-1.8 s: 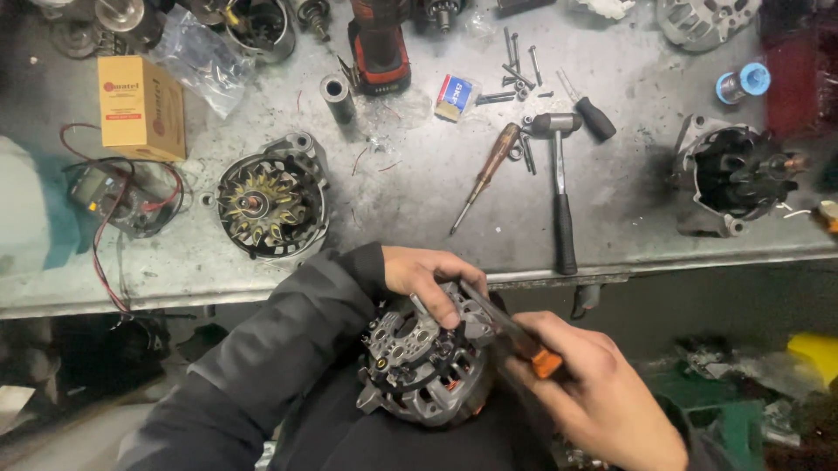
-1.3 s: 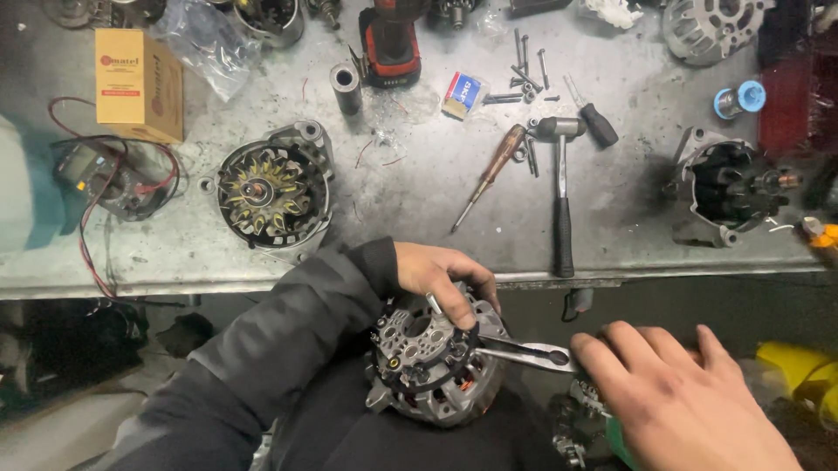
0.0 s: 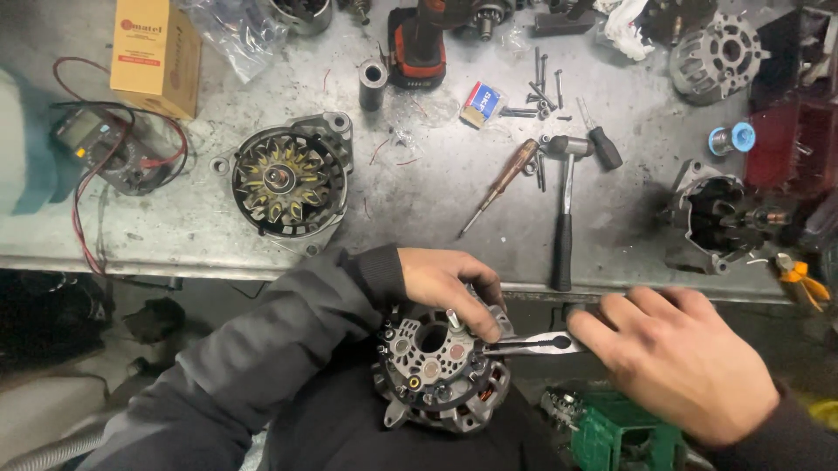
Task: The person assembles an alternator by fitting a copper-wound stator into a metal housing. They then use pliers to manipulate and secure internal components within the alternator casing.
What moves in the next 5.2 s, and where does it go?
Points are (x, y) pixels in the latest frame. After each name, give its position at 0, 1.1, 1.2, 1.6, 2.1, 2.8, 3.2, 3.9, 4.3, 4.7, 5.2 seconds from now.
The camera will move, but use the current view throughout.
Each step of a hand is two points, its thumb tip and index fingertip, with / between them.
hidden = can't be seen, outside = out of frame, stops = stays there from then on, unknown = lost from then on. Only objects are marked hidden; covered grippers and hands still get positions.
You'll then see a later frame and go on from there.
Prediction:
alternator housing with copper-wound stator: (441, 365) (435, 359) (436, 359) (439, 364) (433, 367) (430, 348) (431, 341) (444, 321) (442, 321) (440, 339) (441, 341)
orange-handled long-nose pliers: (574, 341) (563, 367) (568, 347) (558, 310) (546, 309) (553, 351) (545, 344) (602, 328) (574, 326) (566, 350) (562, 351)
left hand: (487, 339)/(493, 319) (476, 329)/(482, 307) (477, 330)/(481, 307) (481, 339)/(486, 314) (472, 347)/(477, 318) (467, 312)/(463, 292) (468, 306)/(463, 291) (471, 264)/(472, 262) (473, 303)/(474, 268) (492, 326)/(463, 293) (490, 319)/(465, 295)
right hand: (615, 356)/(593, 327) (613, 386)/(596, 342) (611, 368)/(590, 329) (607, 306)/(578, 293) (583, 309)/(558, 296) (587, 369)/(583, 330) (579, 350)/(584, 348) (584, 350)/(596, 306) (541, 343)/(551, 316) (574, 378)/(563, 314) (593, 383)/(573, 322)

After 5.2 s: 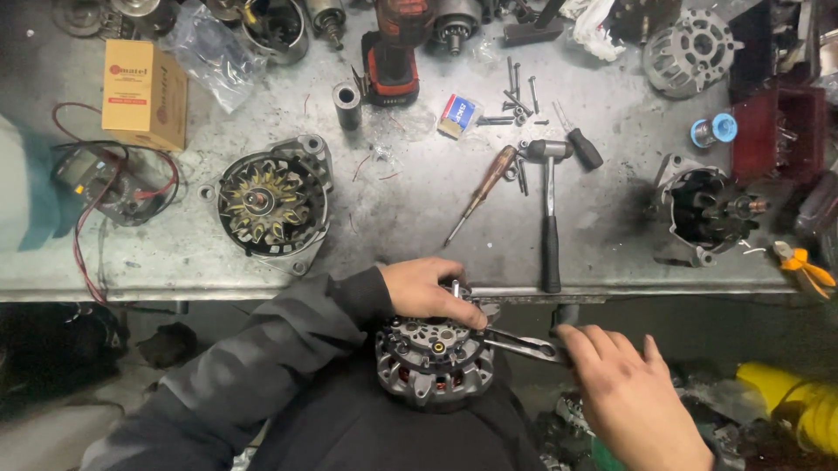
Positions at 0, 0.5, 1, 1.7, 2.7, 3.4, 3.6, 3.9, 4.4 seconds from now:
alternator housing with copper-wound stator: (433, 349) (434, 350) (437, 356) (441, 358) (436, 353) (416, 340) stops
orange-handled long-nose pliers: (555, 353) (548, 345) (547, 323) (560, 370) (573, 372) (535, 365) (533, 352) stops
left hand: (479, 324)/(456, 303) (478, 326)/(456, 304) (481, 337)/(464, 303) (483, 336)/(459, 299) (471, 336)/(452, 303) (448, 324)/(423, 285) (448, 322)/(424, 284) (452, 320)/(424, 287) (452, 321)/(432, 297)
right hand: (588, 383)/(564, 323) (573, 371)/(554, 324) (566, 324)/(549, 300) (589, 396)/(574, 357) (592, 410)/(594, 362) (568, 397)/(538, 340) (571, 389)/(541, 326) (567, 374)/(538, 318) (562, 373)/(541, 322)

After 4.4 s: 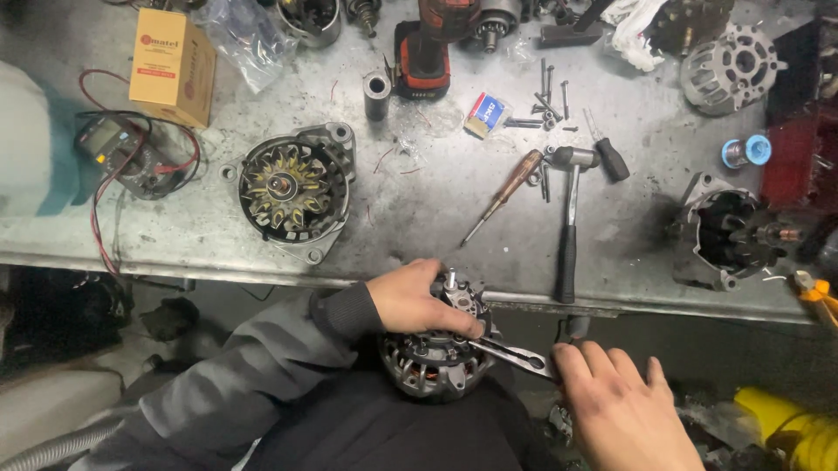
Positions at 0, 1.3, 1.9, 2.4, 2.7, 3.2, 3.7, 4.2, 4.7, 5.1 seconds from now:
alternator housing with copper-wound stator: (436, 341) (434, 350) (442, 361) (439, 352) (432, 345) (426, 331) (453, 334) (460, 343) (465, 344) (467, 340)
orange-handled long-nose pliers: (547, 366) (549, 373) (533, 407) (525, 392) (559, 376) (506, 343) (538, 350) (569, 380) (565, 401) (557, 391)
left hand: (474, 332)/(452, 304) (473, 345)/(449, 310) (478, 346)/(473, 328) (472, 326)/(455, 306) (458, 326)/(447, 297) (454, 319)/(451, 300) (480, 313)/(450, 286) (488, 328)/(471, 317) (484, 338)/(460, 282) (487, 333)/(459, 282)
right hand: (579, 395)/(560, 340) (579, 397)/(557, 356) (565, 422)/(567, 440) (558, 409)/(560, 428) (580, 412)/(583, 378) (481, 352)/(496, 313) (517, 362)/(527, 324) (601, 422)/(584, 361) (599, 442)/(588, 382) (583, 442)/(584, 374)

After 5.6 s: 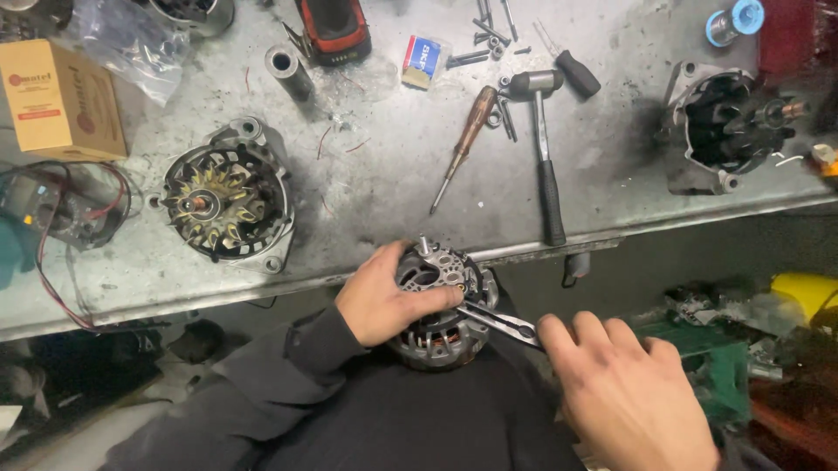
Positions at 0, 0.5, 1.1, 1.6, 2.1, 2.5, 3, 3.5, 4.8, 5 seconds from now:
orange-handled long-nose pliers: (537, 336) (544, 337) (542, 337) (541, 326) (517, 310) (517, 305) (540, 316) (542, 321) (541, 323) (545, 314)
right hand: (574, 383)/(565, 344) (589, 378)/(573, 342) (586, 377)/(575, 340) (581, 359)/(571, 319) (555, 321)/(558, 295) (561, 321)/(559, 295) (583, 352)/(575, 310) (579, 353)/(580, 317) (584, 344)/(577, 319) (580, 334)/(567, 313)

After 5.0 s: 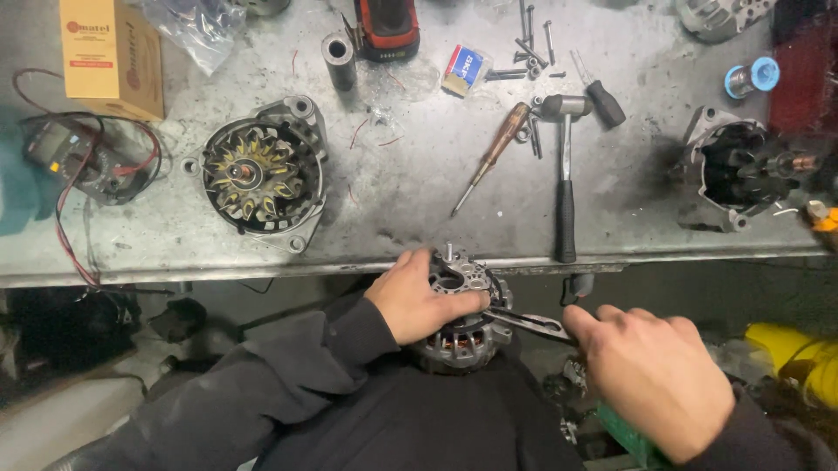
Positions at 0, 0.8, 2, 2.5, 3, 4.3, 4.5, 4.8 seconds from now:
alternator housing with copper-wound stator: (458, 311) (454, 306) (441, 296) (447, 290) (445, 292) (403, 194) (403, 199) (395, 202)
orange-handled long-nose pliers: (564, 330) (562, 337) (536, 334) (585, 336) (642, 338) (538, 162) (518, 140) (477, 131)
left hand: (481, 302)/(438, 266) (482, 300)/(433, 252) (464, 268)/(435, 256) (465, 262)/(432, 250) (455, 285)/(434, 250) (420, 219)/(378, 182) (422, 229)/(337, 183) (418, 234)/(365, 169)
right hand: (598, 352)/(586, 331) (598, 370)/(591, 340) (564, 426)/(553, 373) unknown

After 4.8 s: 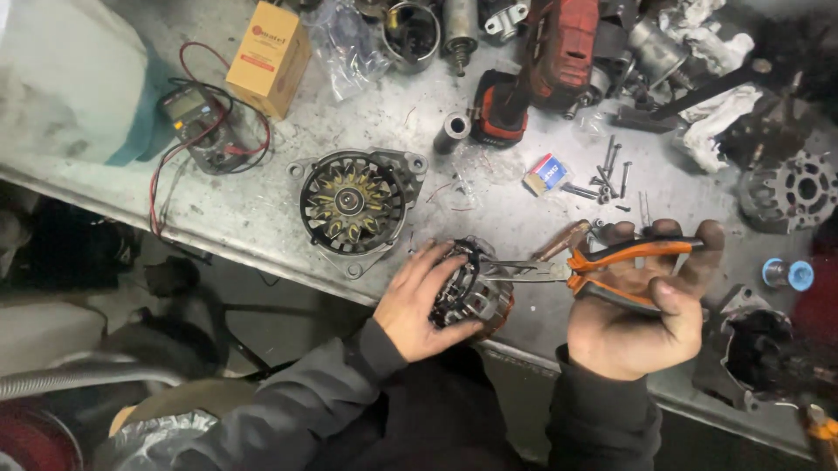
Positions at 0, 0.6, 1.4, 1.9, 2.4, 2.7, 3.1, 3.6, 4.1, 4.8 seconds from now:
alternator housing with copper-wound stator: (466, 288) (461, 284) (454, 281) (453, 281) (453, 280) (451, 280) (451, 280) (452, 281) stops
orange-handled long-nose pliers: (574, 271) (547, 247) (542, 238) (534, 235) (523, 206) (520, 200) (527, 217) (524, 221) (515, 237) (510, 288)
right hand: (664, 287)/(707, 232) (631, 233)/(664, 185) (619, 223)/(653, 167) (608, 209)/(638, 154) (582, 148)/(587, 112) (569, 143)/(567, 112) (594, 179)/(601, 140) (589, 186)/(601, 141) (576, 220)/(593, 156) (549, 315)/(602, 288)

